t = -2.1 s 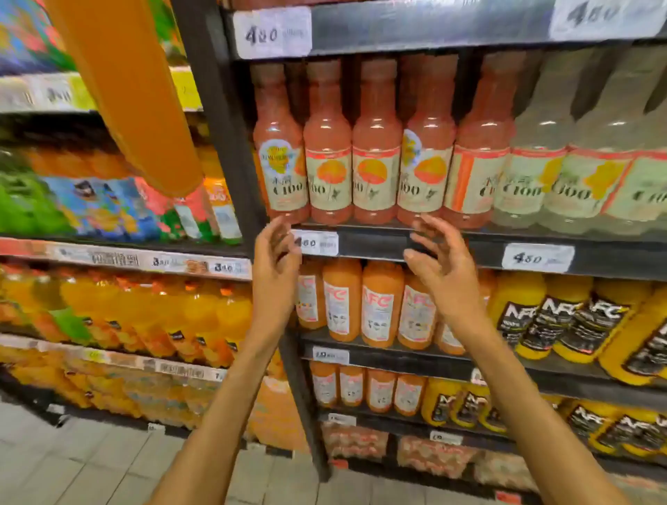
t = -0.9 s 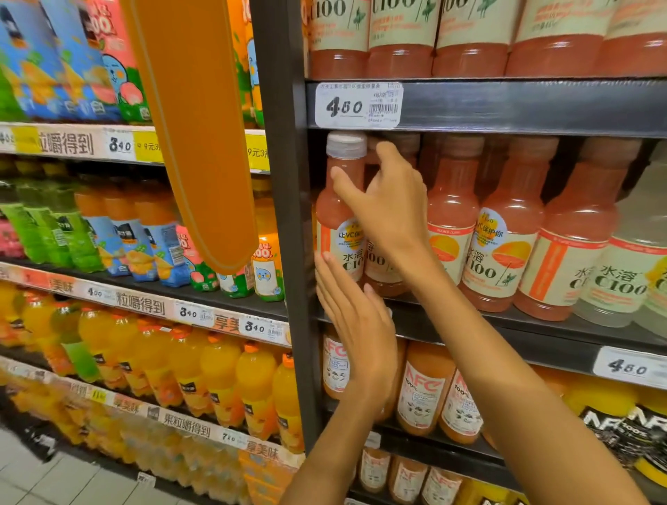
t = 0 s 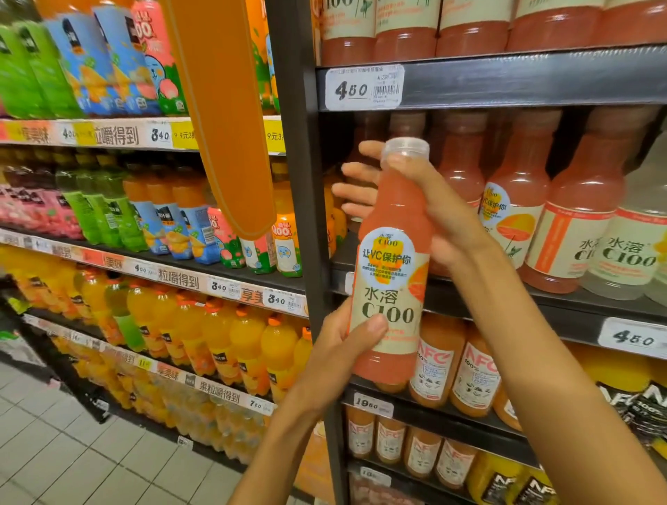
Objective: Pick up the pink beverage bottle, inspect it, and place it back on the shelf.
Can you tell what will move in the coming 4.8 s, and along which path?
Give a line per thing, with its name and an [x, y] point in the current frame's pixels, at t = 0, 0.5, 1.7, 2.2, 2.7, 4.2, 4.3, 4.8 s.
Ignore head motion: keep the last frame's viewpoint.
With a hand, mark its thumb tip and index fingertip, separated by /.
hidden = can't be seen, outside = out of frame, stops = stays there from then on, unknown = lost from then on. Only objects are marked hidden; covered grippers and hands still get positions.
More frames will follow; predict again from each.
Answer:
pink C100 bottle with blue sticker: [394, 260] [376, 283] [378, 273] [378, 281] [378, 290] [386, 290] [388, 280] [365, 291]
left hand: [391, 323]/[395, 299] [358, 293]/[413, 308] [361, 268]/[441, 312] unknown
right hand: [380, 161]/[359, 151] [381, 146]/[361, 171] [370, 161]/[363, 175] unknown

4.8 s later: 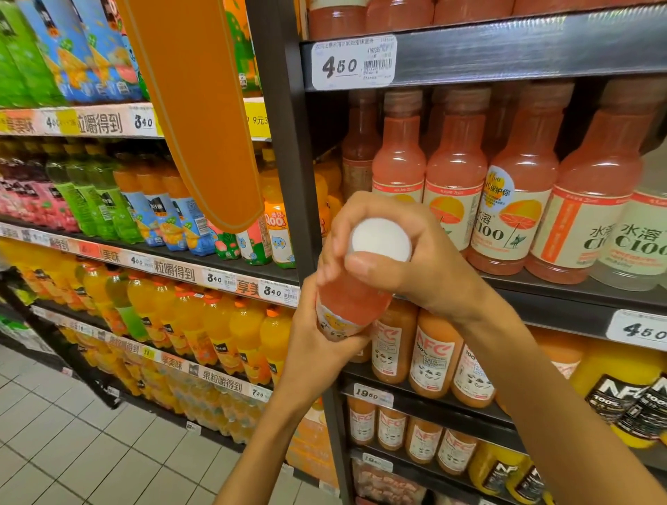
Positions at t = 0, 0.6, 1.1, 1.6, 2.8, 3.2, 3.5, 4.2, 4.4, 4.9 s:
pink C100 bottle with blue sticker: [354, 286] [374, 309] [362, 292] [364, 282] [379, 211] [366, 192] [352, 184] [345, 186] [345, 184] [348, 180]
left hand: [378, 327]/[346, 272] [388, 378]/[389, 326] [346, 302]/[392, 310] [352, 290]/[386, 285] [370, 275]/[355, 239] [368, 264]/[326, 227] [367, 261]/[327, 219] [363, 278]/[340, 230] [368, 286]/[348, 237] [363, 278]/[350, 226]
right hand: [335, 250]/[331, 242] [363, 197]/[353, 198] [357, 173]/[339, 183] [350, 166]/[343, 178] [364, 122]/[374, 111] [355, 136]/[383, 113] [325, 132]/[364, 109] [331, 160]/[352, 123] [333, 151]/[352, 136] [397, 133]/[399, 116]

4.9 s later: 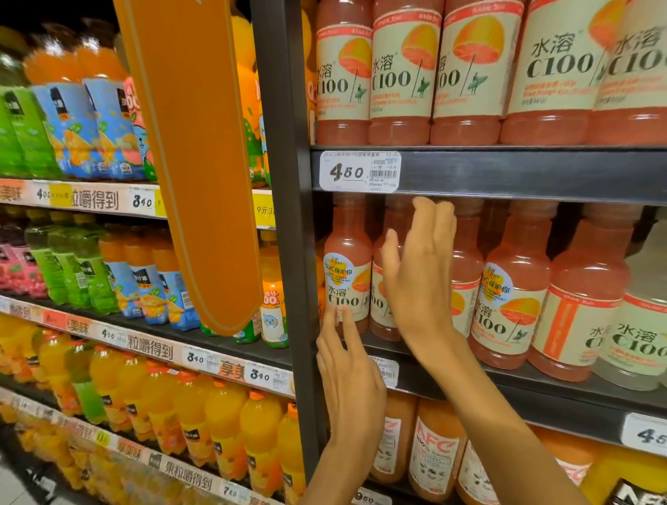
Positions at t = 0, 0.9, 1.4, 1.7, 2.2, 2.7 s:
pink C100 bottle: [388, 271] [399, 300] [454, 377] [456, 355] [465, 366] [469, 395]
left hand: [360, 365]/[348, 309] [415, 357]/[361, 295] [449, 455]/[430, 378] [429, 376]/[428, 340] [394, 346]/[441, 350] [407, 340]/[492, 403]
right hand: [398, 229]/[400, 214] [386, 257]/[405, 215] [471, 212]/[393, 224] [462, 209]/[429, 225] [433, 214]/[423, 228] [450, 216]/[408, 232]

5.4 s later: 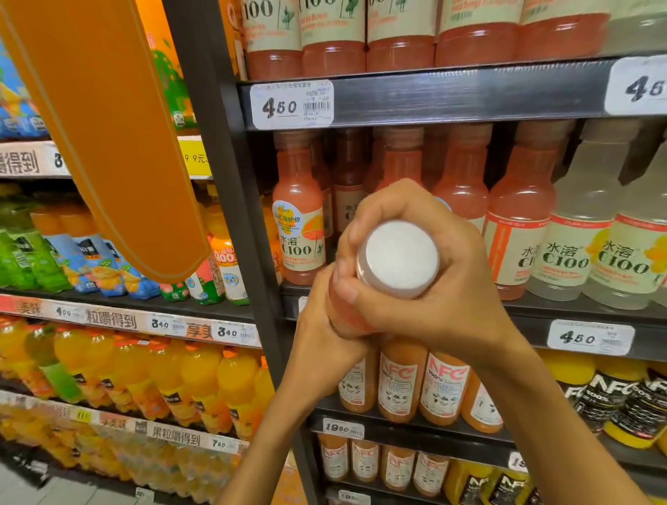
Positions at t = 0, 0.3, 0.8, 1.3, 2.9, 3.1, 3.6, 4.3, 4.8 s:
pink C100 bottle: [370, 286] [396, 288] [369, 285] [377, 264] [367, 289] [365, 291] [355, 302] [353, 255] [339, 221]
left hand: [387, 332]/[364, 265] [391, 373]/[388, 307] [355, 315]/[379, 307] [349, 298]/[384, 287] [366, 343]/[391, 317] [391, 379]/[383, 332] [365, 324]/[329, 265] [382, 314]/[339, 268] [362, 266]/[320, 228]
right hand: [325, 282]/[346, 235] [383, 197]/[371, 185] [373, 162]/[347, 173] [386, 141]/[359, 161] [359, 158]/[356, 170] [353, 160]/[339, 158] [345, 317]/[342, 275] [343, 214]/[364, 169] [321, 181]/[336, 164]

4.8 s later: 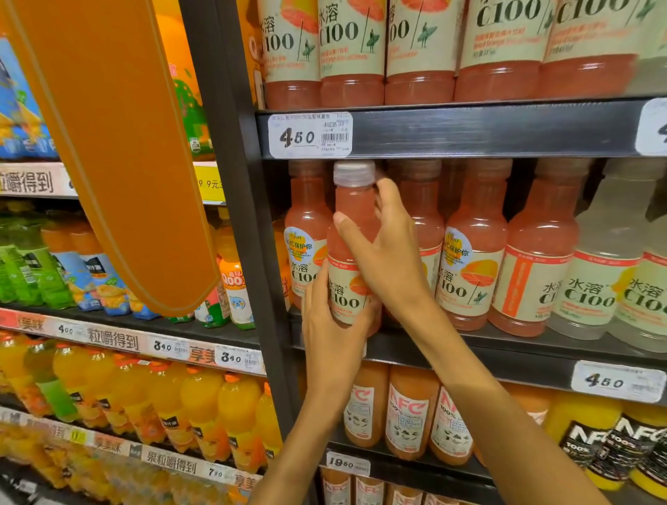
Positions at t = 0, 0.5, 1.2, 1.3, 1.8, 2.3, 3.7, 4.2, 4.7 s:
pink C100 bottle: hidden hidden [411, 256] [412, 264] [437, 322] [504, 334] [465, 353] [457, 356] [447, 360]
left hand: [374, 296]/[331, 256] [377, 289]/[329, 253] [384, 293]/[334, 261] [414, 309]/[371, 274] [461, 357]/[452, 337] [509, 376]/[512, 353] [437, 354]/[517, 391] unknown
right hand: [336, 211]/[351, 194] [376, 221]/[392, 190] [403, 188]/[421, 194] [409, 190]/[420, 175] [460, 206]/[434, 202] [528, 196]/[470, 218] [476, 194]/[437, 220] unknown

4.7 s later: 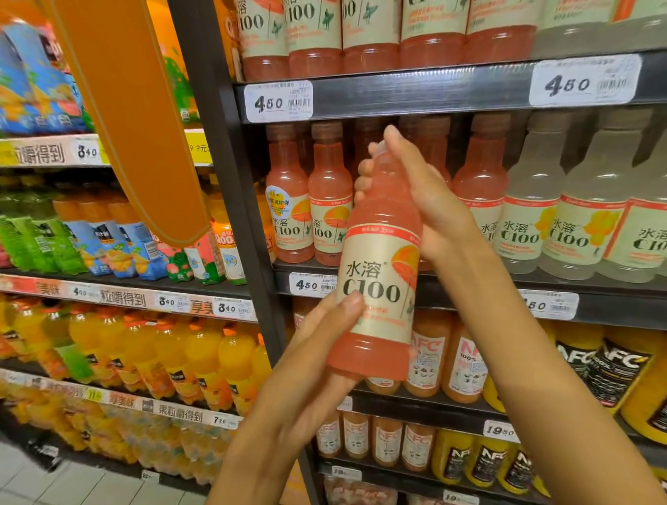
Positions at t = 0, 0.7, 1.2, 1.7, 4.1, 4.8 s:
pink C100 bottle: [379, 266] [363, 275] [389, 267] [390, 273] [394, 286] [380, 221]
left hand: [397, 339]/[389, 291] [382, 325]/[365, 267] [389, 339]/[367, 274] [367, 282]/[412, 295] [404, 292]/[430, 297] [396, 273]/[370, 230]
right hand: [376, 133]/[369, 153] [340, 284]/[338, 229] [377, 190]/[389, 173] [409, 162]/[381, 179] [366, 199]/[360, 209] [370, 151]/[377, 131]

